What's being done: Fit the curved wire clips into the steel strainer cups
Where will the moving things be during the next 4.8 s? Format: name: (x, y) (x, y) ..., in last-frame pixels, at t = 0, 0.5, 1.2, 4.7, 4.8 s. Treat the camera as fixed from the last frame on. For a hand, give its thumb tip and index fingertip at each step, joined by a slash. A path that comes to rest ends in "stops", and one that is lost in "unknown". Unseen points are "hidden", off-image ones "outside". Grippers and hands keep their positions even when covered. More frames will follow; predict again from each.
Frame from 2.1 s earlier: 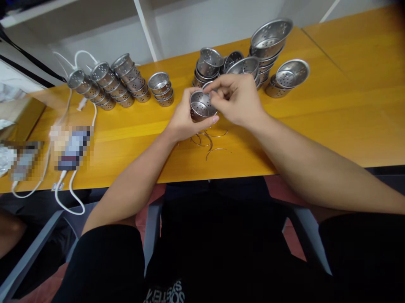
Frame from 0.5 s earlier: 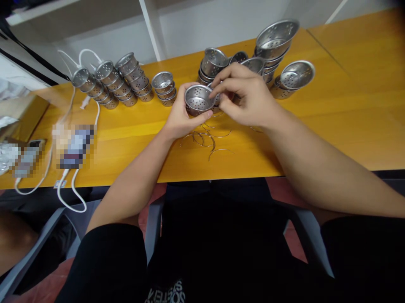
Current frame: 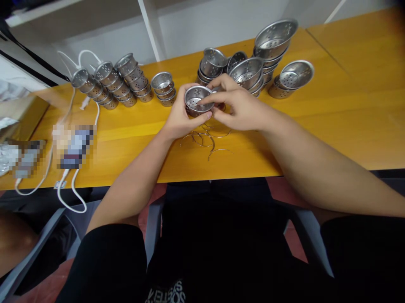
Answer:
perforated steel strainer cup: (198, 100) (201, 96) (215, 87) stops
right hand: (206, 115)/(197, 110) (205, 107)/(206, 107) (212, 100)/(213, 101) (226, 127)/(223, 128) (231, 127)/(228, 129)

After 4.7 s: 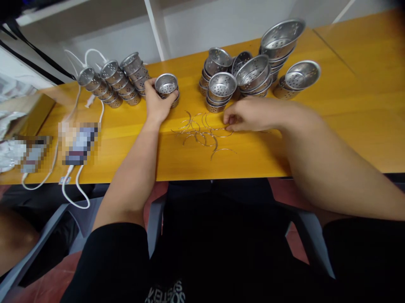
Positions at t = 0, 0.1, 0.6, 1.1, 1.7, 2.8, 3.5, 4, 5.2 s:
perforated steel strainer cup: (166, 86) (167, 85) (167, 78) (170, 78) (182, 88) (209, 100) stops
curved wire clip: (221, 129) (225, 128) (226, 134) (218, 122) (218, 91) (218, 86) (218, 89) hidden (211, 106)
left hand: (190, 97)/(171, 68) (190, 94)/(170, 69) (181, 80)/(160, 67) (182, 88)/(162, 66) (198, 101)/(180, 74) (220, 119)/(206, 84) (220, 121)/(206, 85) (218, 114)/(208, 86) (212, 116)/(207, 87)
right hand: (229, 127)/(227, 127) (234, 127)/(232, 128) (230, 134)/(232, 135) (223, 130)/(225, 126) (209, 102)/(217, 96) (207, 96)/(216, 95) (208, 96)/(213, 97) unknown

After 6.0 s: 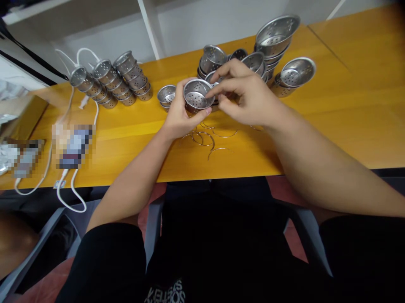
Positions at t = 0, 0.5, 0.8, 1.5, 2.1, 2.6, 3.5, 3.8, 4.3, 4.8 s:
perforated steel strainer cup: (211, 78) (211, 78) (211, 78) (211, 78) (211, 78) (211, 78) (211, 78) (211, 78) (211, 78) (224, 86)
perforated steel strainer cup: (197, 95) (198, 96) (199, 95) (198, 85) (218, 75) (218, 75) (218, 75) (218, 75) (218, 75) (227, 68)
stack of steel strainer cups: hidden hidden hidden hidden (213, 99) (213, 99) (213, 99) (213, 99) (214, 96) (221, 91)
leaning stack of steel strainer cups: (254, 66) (254, 66) (254, 66) (254, 66) (254, 66) (254, 66) (254, 66) (254, 66) (254, 66) (258, 76)
left hand: (204, 114)/(194, 78) (203, 116)/(194, 80) (205, 115)/(197, 75) (200, 108)/(188, 63) (198, 107)/(195, 81) (208, 112)/(201, 83) unknown
right hand: (211, 98)/(200, 99) (206, 104)/(199, 104) (209, 105)/(200, 106) (208, 99)/(200, 90) (218, 87)/(216, 86) (220, 87)/(218, 85) (211, 136)/(214, 130) (212, 144)/(212, 138) (203, 128)/(198, 107) (208, 122)/(204, 106)

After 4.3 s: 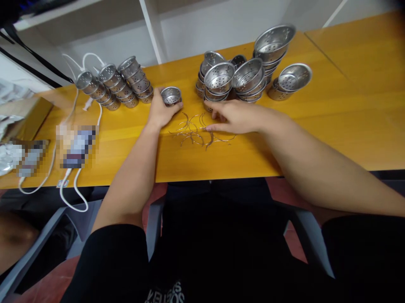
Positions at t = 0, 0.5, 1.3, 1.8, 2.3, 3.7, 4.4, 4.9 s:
perforated steel strainer cup: (216, 95) (225, 90) (226, 87) (226, 87) (226, 87) hidden hidden hidden
perforated steel strainer cup: (219, 79) (227, 73) (229, 69) stops
perforated steel strainer cup: (171, 96) (172, 97) (169, 96) (167, 94) hidden (189, 97) (197, 101) (200, 100)
stack of steel strainer cups: (215, 99) (222, 94) (221, 93) (221, 93) (221, 93) (221, 93) hidden hidden
leaning stack of steel strainer cups: (249, 81) (256, 81) (260, 80) stops
curved wire clip: hidden hidden hidden (213, 132) (212, 134) (210, 96) (211, 92) (212, 92)
left hand: (177, 109)/(166, 90) (179, 108)/(169, 90) (177, 106)/(163, 91) (178, 100)/(163, 86) unknown
right hand: (204, 130)/(199, 109) (209, 124)/(205, 109) (213, 128)/(209, 119) (218, 135)/(219, 134) (217, 138)/(220, 135) (205, 101)/(213, 101) (201, 95)/(221, 94) (202, 97)/(217, 97)

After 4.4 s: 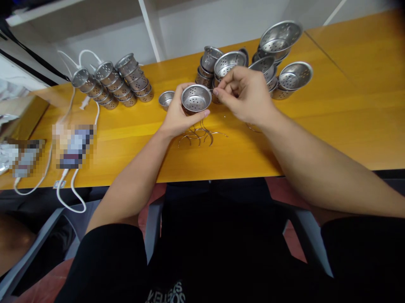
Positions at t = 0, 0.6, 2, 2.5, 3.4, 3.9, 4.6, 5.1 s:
perforated steel strainer cup: (196, 99) (199, 99) hidden (206, 107) (204, 109) (203, 108) (198, 102) (198, 97)
curved wire clip: (211, 90) (211, 91) (212, 91) (212, 96) (210, 110) (206, 110) (202, 105) hidden
right hand: (200, 93)/(220, 93) (201, 96)/(217, 95) (201, 94)/(218, 94) (199, 98)/(208, 97) (210, 116)/(216, 106) (200, 114)/(204, 106) (204, 118)/(195, 111) (202, 114)/(197, 107)

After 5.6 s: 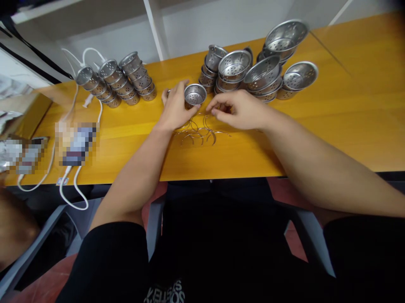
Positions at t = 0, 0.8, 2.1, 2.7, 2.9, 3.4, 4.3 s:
perforated steel strainer cup: (166, 96) (176, 98) (180, 88) (182, 92) (185, 88) (198, 96) (204, 102)
curved wire clip: hidden (207, 125) (218, 119) (213, 98) (216, 91) (215, 82) (215, 103)
left hand: (199, 111)/(190, 83) (194, 100)/(186, 85) (194, 100)/(174, 76) (206, 98)/(184, 78) (209, 98)/(188, 71) (214, 107)/(200, 81) (220, 113)/(211, 92)
right hand: (207, 116)/(204, 114) (212, 130)/(206, 131) (225, 128)/(225, 127) (209, 101)/(204, 99) (209, 93)/(209, 94) (213, 87)/(211, 87) (204, 106)/(217, 101)

